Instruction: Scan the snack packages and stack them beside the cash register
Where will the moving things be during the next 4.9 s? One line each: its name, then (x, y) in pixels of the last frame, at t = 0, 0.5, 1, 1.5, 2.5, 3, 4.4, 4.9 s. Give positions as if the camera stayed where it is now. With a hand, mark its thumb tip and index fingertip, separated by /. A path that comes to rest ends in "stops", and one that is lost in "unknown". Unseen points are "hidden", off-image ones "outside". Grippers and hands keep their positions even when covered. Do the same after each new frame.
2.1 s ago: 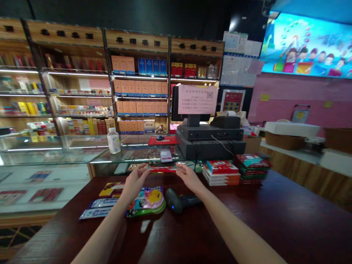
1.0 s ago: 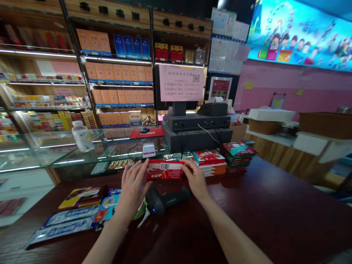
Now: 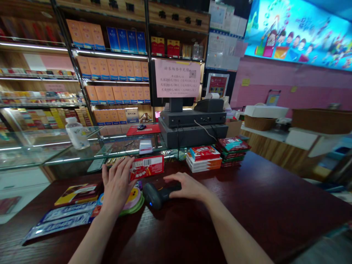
red snack box: (146, 167) (141, 168) (140, 169) (138, 168) (143, 166) (152, 170) (187, 154) (205, 153)
black handheld barcode scanner: (159, 194) (157, 194) (166, 175) (163, 179) (158, 195) (164, 195) stops
left hand: (132, 176)/(133, 158) (128, 177)/(129, 158) (126, 178)/(128, 159) (126, 177)/(127, 159) (129, 176)/(129, 159) (135, 178)/(138, 160) (176, 164)/(171, 152) (195, 166)/(192, 156)
right hand: (170, 196)/(163, 178) (170, 200)/(159, 186) (174, 185)/(168, 162) (173, 188)/(167, 165) (167, 187)/(163, 171) (168, 176)/(167, 161) (200, 162)/(201, 149) (217, 163)/(217, 151)

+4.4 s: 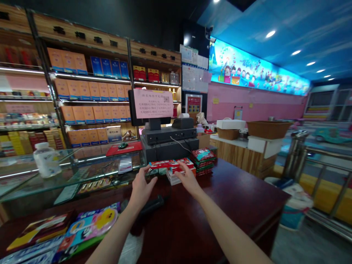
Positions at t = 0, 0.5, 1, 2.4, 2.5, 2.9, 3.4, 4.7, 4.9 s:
red snack box: (163, 167) (180, 165) stops
yellow and maroon chocolate pack: (41, 231) (41, 231) (41, 231) (41, 231) (41, 231) (41, 231) (41, 231) (61, 225) (59, 225)
left hand: (153, 177)/(149, 167) (172, 178)/(170, 169) (176, 179)/(172, 166) (176, 179)/(173, 166) (175, 179)/(172, 166) (164, 182)/(164, 169) (132, 191)/(135, 181) (22, 230)/(22, 227) (17, 234)/(19, 232)
right hand: (174, 173)/(175, 162) (191, 172)/(191, 162) (193, 173)/(193, 159) (194, 173)/(191, 160) (193, 173)/(191, 160) (182, 175)/(178, 163) (154, 182)/(151, 174) (67, 223)/(72, 207) (58, 232)/(68, 208)

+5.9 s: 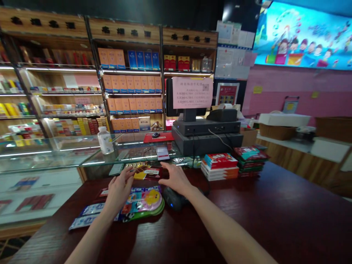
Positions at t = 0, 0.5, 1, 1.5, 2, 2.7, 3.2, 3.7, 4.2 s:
black handheld barcode scanner: (177, 199) (177, 199) (177, 199) (177, 199) (177, 199) (177, 199) (177, 199) (178, 192) (178, 186)
yellow and maroon chocolate pack: (146, 173) (171, 171) (173, 174) (171, 176) (172, 176) (171, 177) (154, 171) (150, 171) (151, 171)
left hand: (131, 177)/(133, 169) (160, 176)/(160, 167) (160, 181)/(163, 170) (160, 178)/(161, 174) (163, 177)/(160, 168) (163, 185)/(163, 169) (148, 179)/(148, 164) (143, 178)/(143, 164) (143, 178)/(145, 164)
right hand: (160, 182)/(160, 163) (186, 181)/(185, 163) (189, 181)/(188, 164) (188, 176)/(185, 169) (187, 176)/(185, 175) (187, 176)/(184, 174) (187, 207)/(179, 178) (188, 200)/(177, 179) (186, 196)/(180, 171)

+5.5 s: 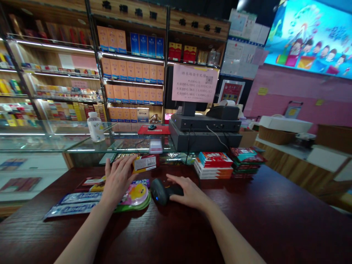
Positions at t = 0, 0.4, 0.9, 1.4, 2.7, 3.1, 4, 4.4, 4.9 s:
yellow and maroon chocolate pack: (144, 164) (157, 169) (160, 171) (164, 165) (214, 157) stops
left hand: (135, 171)/(136, 156) (145, 175)/(150, 160) (147, 176)/(153, 160) (154, 172)/(154, 155) (210, 175)/(210, 158) (211, 172)/(213, 158) (211, 171)/(211, 156) (205, 171)/(206, 158) (172, 169)/(173, 165)
right hand: (172, 199)/(167, 175) (173, 177)/(173, 163) (173, 178)/(171, 167) (176, 172)/(174, 163) (226, 168)/(228, 156) (230, 168)/(231, 156) (229, 167)/(230, 154) (223, 169)/(223, 155) (191, 171)/(188, 159)

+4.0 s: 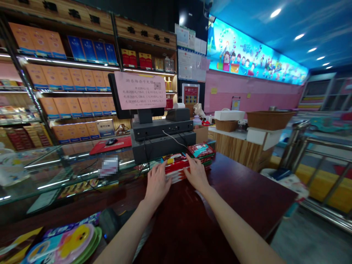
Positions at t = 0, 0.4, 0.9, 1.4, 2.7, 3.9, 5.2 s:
yellow and maroon chocolate pack: (15, 247) (15, 247) (15, 247) (15, 247) (26, 244) (93, 194) (130, 186)
left hand: (169, 178)/(167, 162) (161, 180)/(162, 165) (121, 193)/(124, 186) (51, 221)/(58, 215) outside (41, 218)/(53, 202) (100, 208)/(102, 193)
right hand: (186, 168)/(186, 154) (180, 171)/(179, 157) (147, 185)/(144, 173) (98, 207)/(96, 193) outside/(29, 230) (96, 207)/(99, 182) (139, 196)/(141, 172)

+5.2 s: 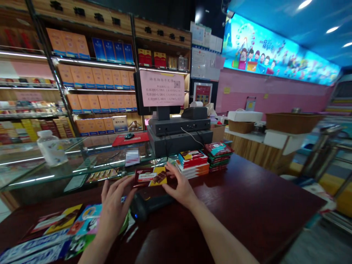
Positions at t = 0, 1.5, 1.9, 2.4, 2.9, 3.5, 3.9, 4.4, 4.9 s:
black handheld barcode scanner: (147, 206) (147, 206) (144, 207) (146, 200) (147, 192) (147, 199) (146, 204) stops
yellow and maroon chocolate pack: (151, 177) (135, 179) (124, 179) (121, 180) (124, 180) (121, 180) (121, 179) (136, 182) (140, 183)
left hand: (133, 191)/(133, 178) (125, 190)/(121, 173) (115, 189)/(111, 174) (111, 191)/(108, 175) (113, 192)/(111, 175) (112, 191)/(108, 174) (112, 189)/(107, 173) (125, 191)/(123, 174) (126, 191)/(126, 174)
right hand: (165, 185)/(166, 164) (160, 201)/(156, 180) (159, 211)/(147, 194) (160, 204)/(149, 184) (159, 201)/(152, 177) (161, 205)/(150, 182) (159, 210)/(147, 190) (158, 184)/(158, 171) (157, 185)/(155, 171)

